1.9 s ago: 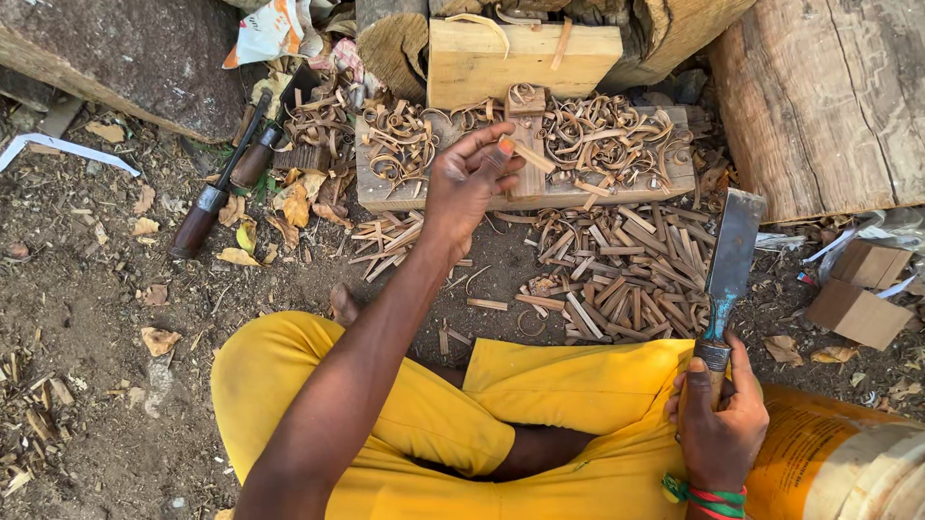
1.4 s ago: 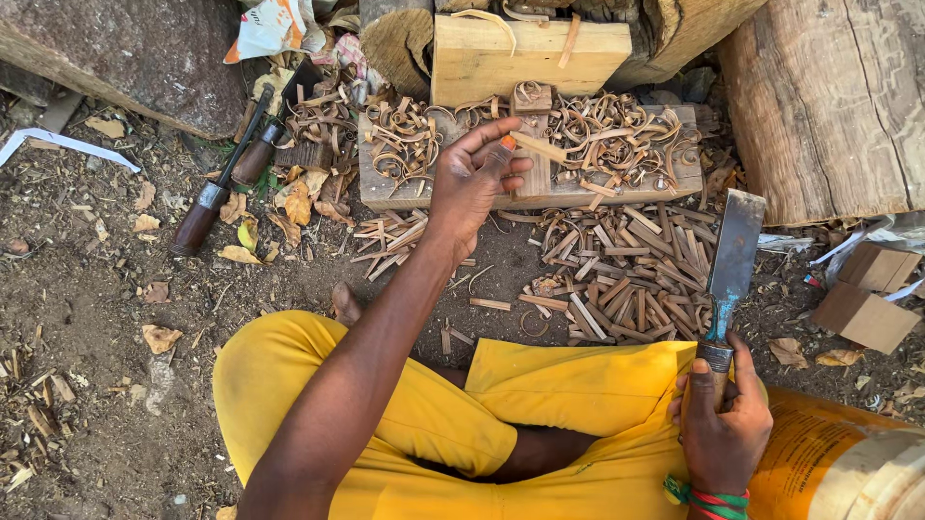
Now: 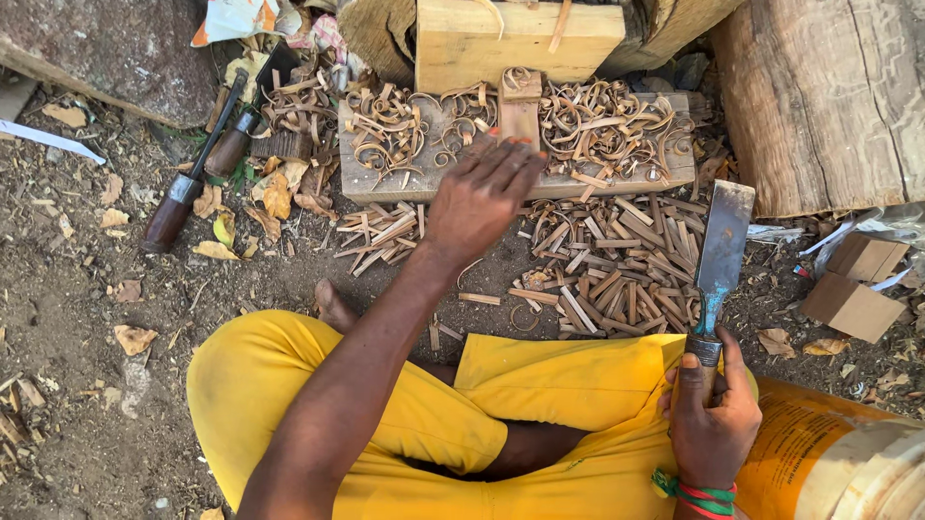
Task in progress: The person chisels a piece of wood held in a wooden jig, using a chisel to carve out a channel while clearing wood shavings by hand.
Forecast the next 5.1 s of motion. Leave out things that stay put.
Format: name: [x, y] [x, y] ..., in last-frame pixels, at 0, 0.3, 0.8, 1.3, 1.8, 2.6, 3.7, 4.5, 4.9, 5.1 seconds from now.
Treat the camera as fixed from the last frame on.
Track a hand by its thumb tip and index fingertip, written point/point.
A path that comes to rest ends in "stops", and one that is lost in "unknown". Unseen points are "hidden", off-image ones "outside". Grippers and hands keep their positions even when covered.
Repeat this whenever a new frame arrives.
wide flat chisel with blue neck: [713, 296] [712, 296] [711, 294] [567, 280] [551, 282] [546, 266] [535, 236] [535, 218] [529, 191] [527, 191]
left hand: [516, 177]/[542, 159] [506, 175]/[531, 146] [478, 152]/[526, 134] [503, 168]/[525, 145] [500, 175]/[532, 146] [497, 179]/[531, 145] [542, 217]/[542, 184] [530, 221]/[534, 198] [537, 186]/[532, 161] [539, 200]/[536, 183]
right hand: [687, 356]/[710, 330] [689, 356]/[714, 329] [688, 355]/[713, 328] [551, 348]/[583, 304] [539, 343]/[565, 301] [537, 331]/[558, 289] [526, 313]/[547, 262] [527, 282]/[544, 237] [510, 251]/[520, 219] [519, 250]/[526, 234]

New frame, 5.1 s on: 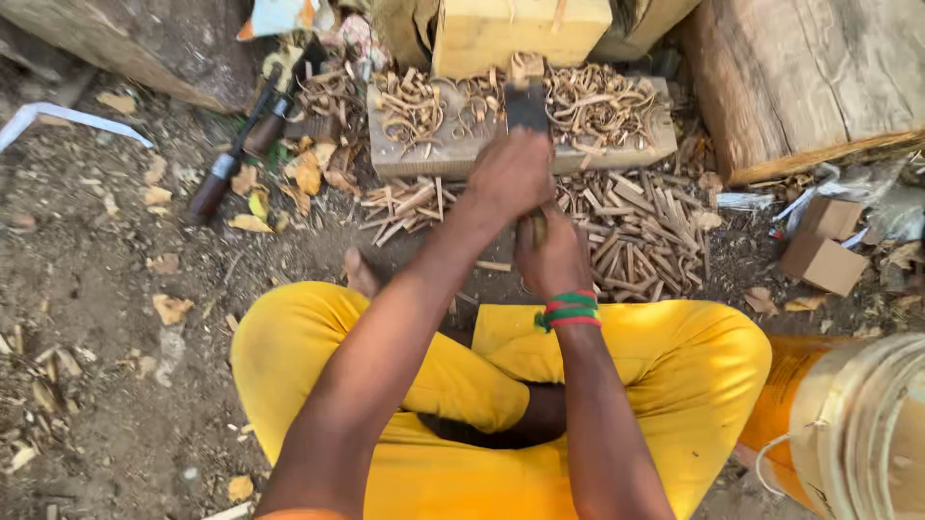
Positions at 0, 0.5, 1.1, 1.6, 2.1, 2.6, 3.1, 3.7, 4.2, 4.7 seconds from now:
wide flat chisel with blue neck: [530, 166] [540, 182] [620, 219] [576, 235] [559, 228] [554, 223] [544, 203] [567, 190] [573, 240] [569, 241]
small thin wood strip: [521, 92] [521, 92] [521, 92] [525, 99] [528, 101] [529, 102] [531, 108] [531, 108] [528, 111] [535, 82]
left hand: [541, 176]/[537, 161] [548, 199]/[545, 169] [489, 133]/[507, 104] [520, 142]/[531, 119] [509, 157]/[533, 120] [507, 153]/[535, 117] [540, 191]/[540, 170] [520, 171]/[534, 132] [536, 161]/[534, 130] [509, 105]/[528, 88]
right hand: [527, 216]/[531, 203] [532, 235]/[537, 218] [593, 285]/[623, 244] [559, 299]/[584, 260] [553, 287]/[569, 252] [548, 282]/[563, 247] [537, 258]/[555, 223] [558, 248]/[572, 208] [560, 294]/[577, 265] [555, 295]/[572, 266]

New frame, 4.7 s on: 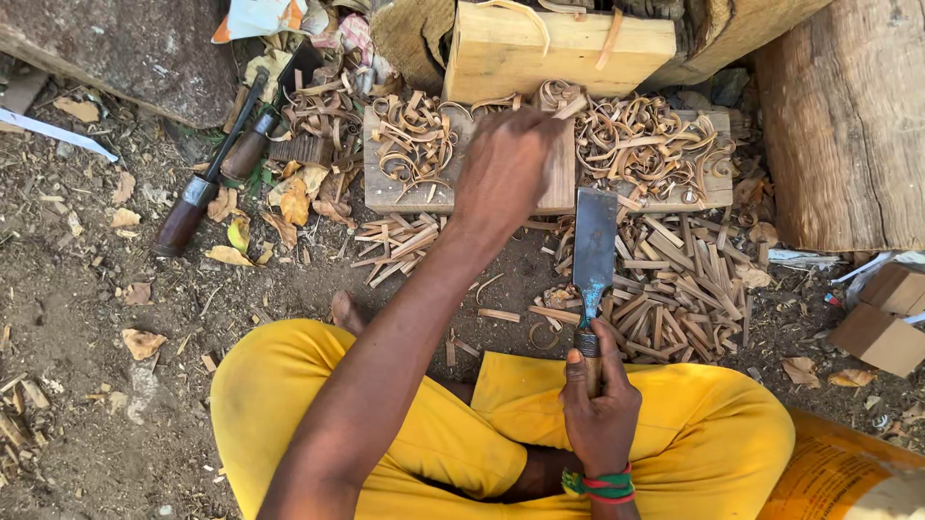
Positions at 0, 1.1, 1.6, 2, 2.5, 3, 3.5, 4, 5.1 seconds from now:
wide flat chisel with blue neck: [591, 292] [589, 291] [585, 292] [585, 292] [583, 291] [584, 291] [584, 293] [572, 292] [566, 288]
small thin wood strip: [569, 108] hidden [543, 136] [551, 135] [544, 137] [540, 134] [545, 136] [553, 134] [555, 134]
left hand: [535, 133]/[561, 113] [512, 146]/[521, 121] [543, 181]/[545, 154] [534, 179]/[551, 155] [538, 183]/[539, 160] [516, 181]/[545, 161] [510, 176]/[543, 163] [511, 175]/[552, 158] [519, 188]/[554, 161]
right hand: [569, 354]/[592, 320] [570, 353]/[590, 321] [569, 352]/[588, 320] [569, 354]/[588, 320] [567, 352]/[588, 320] [567, 352]/[588, 319] [566, 357]/[588, 323] [555, 363]/[584, 316] [550, 357]/[571, 310]

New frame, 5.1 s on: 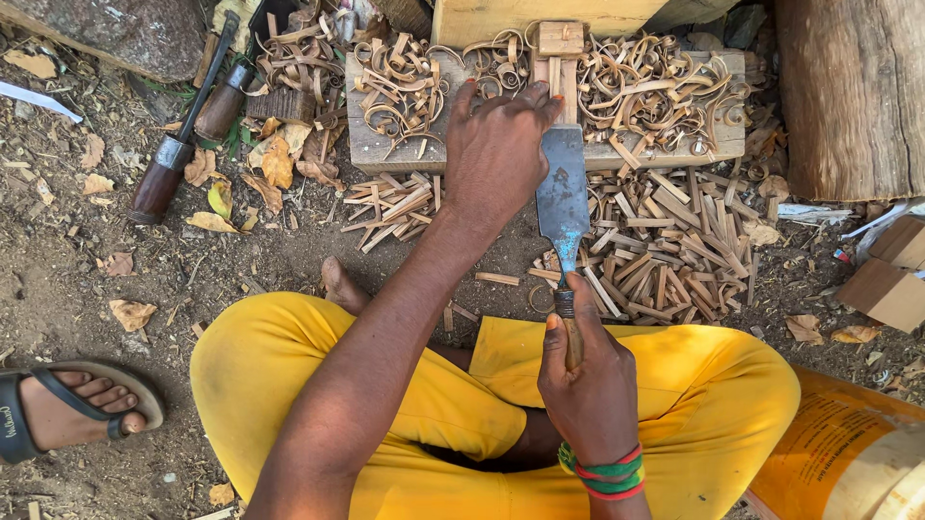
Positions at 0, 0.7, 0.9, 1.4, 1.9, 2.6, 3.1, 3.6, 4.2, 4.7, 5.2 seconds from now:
wide flat chisel with blue neck: [567, 247] [552, 184] [555, 183] [586, 263] [571, 251] [571, 250] [570, 249] [571, 250] [574, 249] [567, 218] [565, 172]
left hand: [516, 142]/[554, 112] [544, 172]/[550, 146] [545, 173]/[565, 130] [523, 146]/[557, 107] [524, 151]/[557, 112] [526, 152]/[556, 112] [528, 155]/[555, 112] [527, 155]/[555, 115] [530, 155]/[563, 111] [566, 184]/[567, 142] [539, 162]/[558, 114]
right hand: [549, 319]/[572, 270] [535, 261]/[560, 215] [540, 255]/[568, 211] [573, 333]/[595, 294] [557, 324]/[578, 281] [557, 323]/[579, 282] [558, 324]/[579, 282] [557, 323]/[580, 281] [562, 320]/[577, 280] [558, 290]/[575, 253] [555, 240]/[573, 194]

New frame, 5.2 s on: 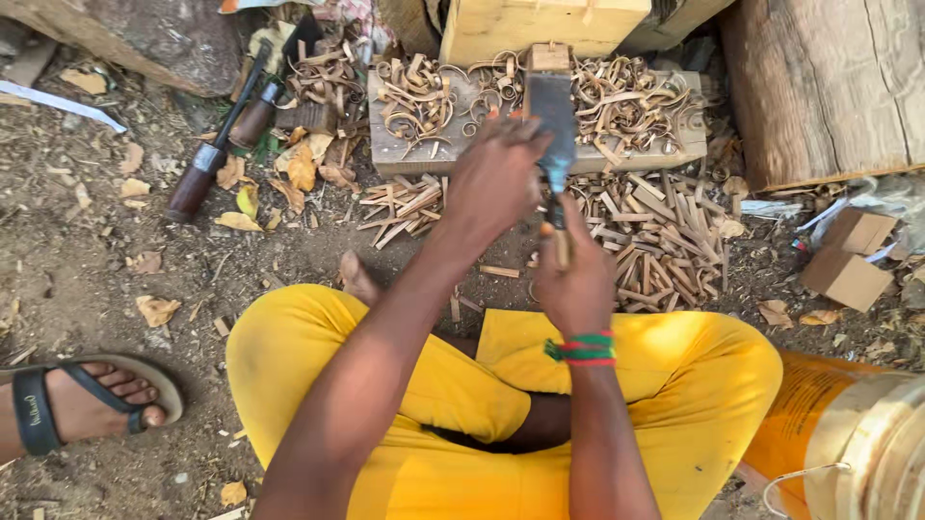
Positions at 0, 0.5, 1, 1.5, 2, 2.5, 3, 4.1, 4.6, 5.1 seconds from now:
wide flat chisel with blue neck: [555, 173] [583, 266] [581, 256] [578, 256] [573, 251] [571, 241] [567, 236] [552, 201] [551, 177] [640, 220]
left hand: [532, 167]/[547, 126] [524, 146]/[550, 112] [529, 151]/[537, 132] [526, 151]/[543, 124] [510, 149]/[542, 123] [511, 157]/[540, 123] [511, 157]/[541, 123] [546, 204]/[555, 158] [544, 172]/[552, 137] [491, 141]/[517, 110]
right hand: [549, 231]/[563, 191] [576, 325]/[590, 295] [571, 313]/[587, 285] [568, 317]/[584, 284] [557, 313]/[579, 274] [564, 303]/[581, 267] [561, 302]/[575, 262] [545, 262]/[560, 221] [542, 248]/[557, 206] [603, 278]/[627, 237]

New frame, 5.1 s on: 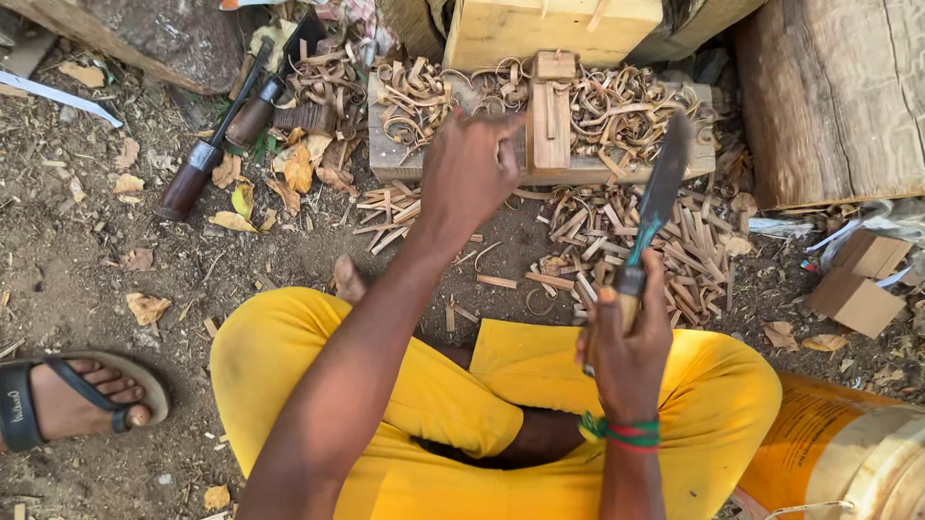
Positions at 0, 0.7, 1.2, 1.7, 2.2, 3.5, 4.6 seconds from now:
wide flat chisel with blue neck: [646, 235] [563, 218] [553, 184] [607, 251] [577, 255] [572, 257] [570, 256]
left hand: [495, 148]/[522, 117] [564, 199]/[562, 179] [548, 173]/[565, 140] [539, 159]/[561, 137] [538, 156]/[543, 143] [524, 153]/[548, 127] [505, 158]/[531, 136]
right hand: [605, 295]/[632, 252] [557, 275]/[574, 242] [548, 244]/[567, 201] [591, 306]/[608, 275] [561, 317]/[589, 279] [554, 315]/[581, 276] [553, 317]/[578, 278]

